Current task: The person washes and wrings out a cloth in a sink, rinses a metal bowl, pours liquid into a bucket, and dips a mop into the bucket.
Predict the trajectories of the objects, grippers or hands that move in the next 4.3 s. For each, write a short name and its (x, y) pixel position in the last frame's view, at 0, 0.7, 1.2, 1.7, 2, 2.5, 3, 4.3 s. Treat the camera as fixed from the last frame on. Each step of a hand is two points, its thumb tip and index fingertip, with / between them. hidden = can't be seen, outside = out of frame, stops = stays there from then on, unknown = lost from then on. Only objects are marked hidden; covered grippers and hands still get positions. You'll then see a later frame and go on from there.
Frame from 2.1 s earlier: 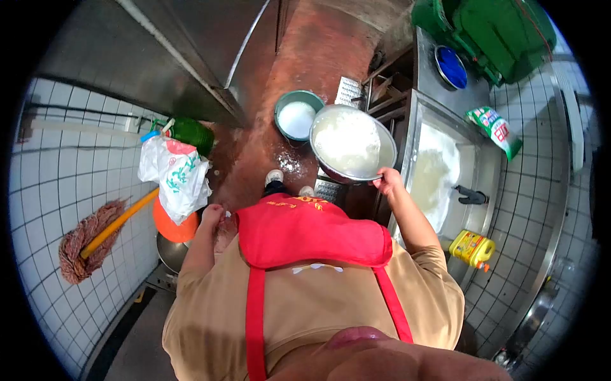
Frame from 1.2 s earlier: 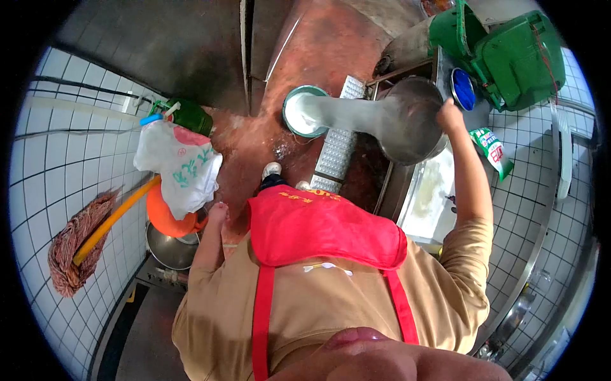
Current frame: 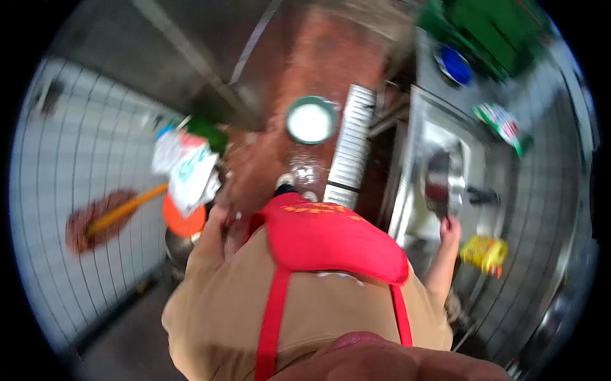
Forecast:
stainless steel bowl: (444, 183) (420, 202) hidden hidden hidden hidden hidden hidden
string mop with yellow wooden handle: (119, 213) (119, 213) (116, 216) (114, 218) (110, 220) (113, 216) (97, 223) (94, 226)
white printed plastic sack: (187, 171) (187, 171) (187, 171) (169, 178) (133, 169) (117, 143) (119, 145) (166, 308)
left hand: (229, 203)/(227, 207) (173, 210)/(170, 212) (118, 205)/(117, 209) (116, 206)/(116, 209) (116, 206)/(116, 207) (121, 207)/(122, 211) (125, 178)/(114, 182) (177, 320)/(176, 323)
right hand: (445, 217)/(444, 220) (434, 219)/(429, 216) (265, 151)/(271, 139) (164, 171)/(169, 173) (120, 149)/(123, 150) (108, 114)/(109, 118) (112, 144)/(109, 153) (112, 223)/(106, 213)

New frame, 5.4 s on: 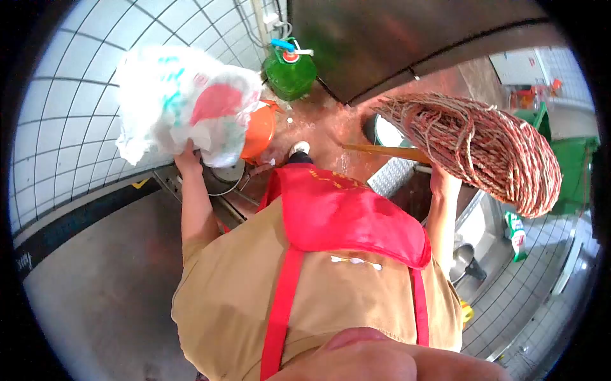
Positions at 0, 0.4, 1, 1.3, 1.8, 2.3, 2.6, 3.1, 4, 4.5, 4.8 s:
string mop with yellow wooden handle: (420, 155) (420, 194) (431, 205) (435, 192) (453, 165) (396, 165) (367, 147) (340, 142) (317, 130) (326, 131) (313, 136)
white printed plastic sack: (189, 105) (180, 94) (203, 101) (214, 101) (215, 107) stops
small white plastic cap: (289, 120) (289, 120) (289, 120) (289, 120) (289, 120) (289, 120) (289, 120) (289, 120) (289, 120) (285, 119) (297, 105)
left hand: (189, 142)/(181, 140) (176, 115)/(178, 117) (177, 138)/(180, 140) (211, 130)/(213, 130) (311, 167)/(318, 139) (299, 200)/(301, 187) (296, 188)/(293, 183) (270, 194)/(266, 190) (274, 167)/(273, 162) (273, 170)/(274, 164) (279, 167)/(276, 160)
right hand: (439, 154)/(454, 133) (437, 196)/(454, 178) (437, 201)/(446, 197) (448, 190)/(457, 187) (507, 179)/(512, 172) (474, 129)/(471, 130) (435, 124)/(433, 124) (376, 131)/(377, 131) (286, 121)/(284, 115) (284, 120)/(285, 116) (296, 109)/(296, 102)

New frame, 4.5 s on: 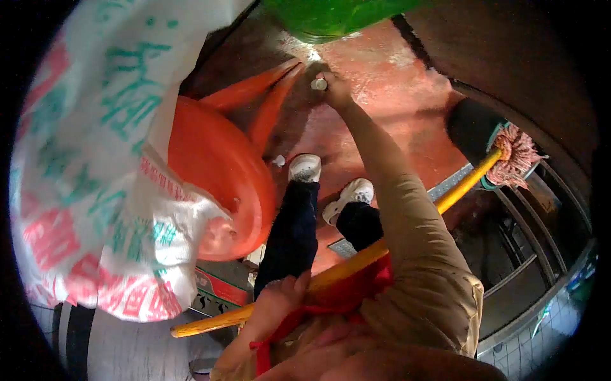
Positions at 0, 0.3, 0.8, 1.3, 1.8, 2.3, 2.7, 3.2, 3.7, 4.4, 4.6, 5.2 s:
string mop with yellow wooden handle: (445, 202) (422, 248) (486, 309) (557, 325) hidden hidden hidden hidden hidden hidden hidden hidden
small white plastic cap: (319, 84) (395, 111) (565, 298) hidden hidden hidden hidden hidden hidden hidden hidden hidden
left hand: (304, 294)/(304, 274) (323, 321)/(314, 296) outside unknown
right hand: (317, 87)/(317, 77) (394, 131)/(395, 98) (556, 312)/(572, 297) unknown

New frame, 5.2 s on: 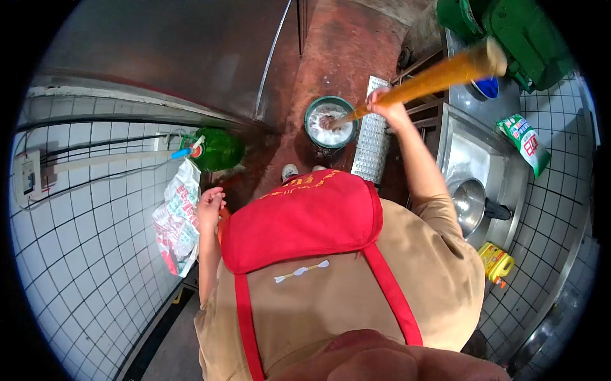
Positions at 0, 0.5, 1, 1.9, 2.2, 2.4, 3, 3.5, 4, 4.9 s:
string mop with yellow wooden handle: (382, 102) (375, 95) (354, 87) (373, 77) (361, 77) (369, 77) (378, 97) (318, 139) (329, 140) (384, 157)
dark green plastic bucket: (330, 123) (330, 123) (330, 123) (330, 123) (330, 123) (330, 123) (330, 123) (330, 123) (330, 123) (423, 175)
left hand: (219, 194)/(221, 189) (230, 204)/(230, 199) (231, 220)/(229, 219) (236, 221)/(235, 219) (238, 222)/(237, 220) (238, 221)/(237, 218) (234, 210)/(233, 205) (233, 163)/(235, 134) (187, 107)/(200, 97) (367, 95)/(381, 98)
right hand: (370, 109)/(376, 103) (382, 70)/(391, 70) (442, 30)/(449, 30) (397, 46)/(405, 47) (462, 19)/(469, 24) (405, 51)/(418, 48) (362, 95)/(368, 94) (297, 146)/(297, 138) (304, 142)/(302, 135) (359, 155)/(362, 149)

